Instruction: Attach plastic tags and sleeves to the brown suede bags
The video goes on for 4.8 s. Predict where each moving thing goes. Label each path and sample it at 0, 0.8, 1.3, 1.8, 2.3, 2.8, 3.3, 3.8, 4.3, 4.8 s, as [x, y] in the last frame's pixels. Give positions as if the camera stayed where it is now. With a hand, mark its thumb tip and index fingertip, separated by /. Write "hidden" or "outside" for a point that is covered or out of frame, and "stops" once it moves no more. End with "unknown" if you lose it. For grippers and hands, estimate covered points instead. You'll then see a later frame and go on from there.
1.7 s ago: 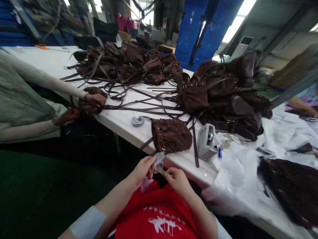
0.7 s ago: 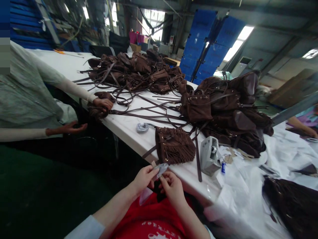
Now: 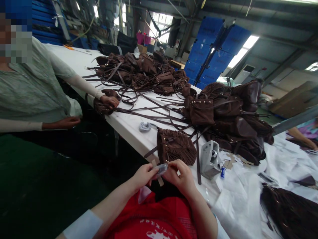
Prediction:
clear plastic sleeve: [162, 169] [161, 168] [158, 168] [159, 168] [161, 168] [165, 165] [168, 165] [169, 165] [170, 166] [167, 167]
left hand: [161, 168]/[156, 174] [161, 168]/[157, 174] [161, 175]/[162, 174] [158, 180]/[155, 180] [163, 170]/[160, 173] [167, 166]/[165, 171] [166, 167]/[164, 168] [168, 168]/[166, 169] [170, 169]/[169, 170] [168, 170]/[168, 172]
right hand: [170, 169]/[166, 168] [161, 176]/[157, 176] [161, 170]/[159, 165] [163, 169]/[160, 173] [165, 177]/[159, 167] [171, 174]/[166, 165] [223, 163]/[218, 167] [218, 171]/[214, 174] [187, 173]/[182, 173] [172, 174]/[169, 178]

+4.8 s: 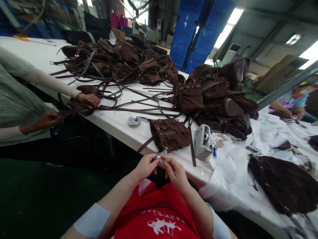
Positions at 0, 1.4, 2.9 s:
left hand: [162, 160]/[163, 161] [160, 155]/[159, 163] [141, 147]/[142, 144]
right hand: [166, 163]/[164, 167] [159, 161]/[159, 167] [175, 149]/[171, 149]

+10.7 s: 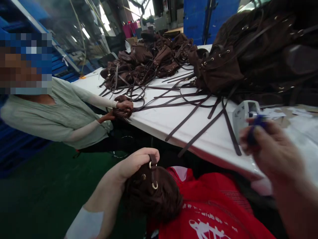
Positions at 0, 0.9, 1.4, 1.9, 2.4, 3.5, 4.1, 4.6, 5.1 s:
fringed brown suede bag: [154, 193] [186, 196] [188, 196] [187, 196] [186, 196] [187, 195] [186, 187] [179, 189] [183, 185]
blue lighter: [255, 139] [189, 158] [188, 165] hidden hidden hidden [197, 158] [194, 172] [209, 170]
left hand: [154, 161]/[152, 165] [174, 162]/[174, 169] [175, 163]/[175, 169] [175, 162]/[176, 168] [176, 163]/[176, 168] [178, 162]/[177, 167] [181, 160]/[179, 163] [180, 161]/[178, 165] [188, 166]/[183, 161]

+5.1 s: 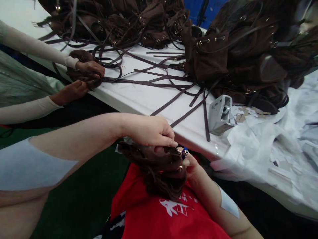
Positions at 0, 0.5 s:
left hand: [171, 150]/[168, 145] [173, 139]/[163, 152]
right hand: [177, 162]/[173, 164] [174, 181]/[169, 169]

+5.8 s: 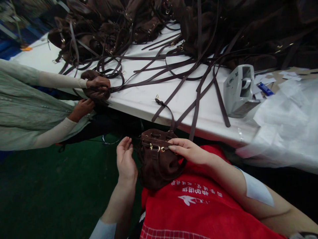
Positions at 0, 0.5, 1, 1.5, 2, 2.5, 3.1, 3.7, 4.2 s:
brown suede bag with buckle strap: [159, 159] [162, 160] [162, 165] [170, 163] [177, 168] [201, 170] [235, 173] [246, 184] [245, 181]
blue lighter: [265, 90] [265, 90] [265, 90] [265, 90] [263, 87] [262, 118] [259, 170] [269, 184] hidden
left hand: [132, 147]/[129, 138] [151, 148]/[157, 135] [160, 161]/[159, 159] [168, 152]/[176, 143] [188, 151]/[186, 153] [214, 153]/[205, 159] [260, 171]/[247, 173] [262, 181]/[253, 181] [264, 181]/[252, 180]
right hand: [169, 147]/[165, 151] [173, 148]/[169, 150] [171, 149]/[168, 150] [204, 118]/[202, 118] [263, 94]/[267, 90] unknown

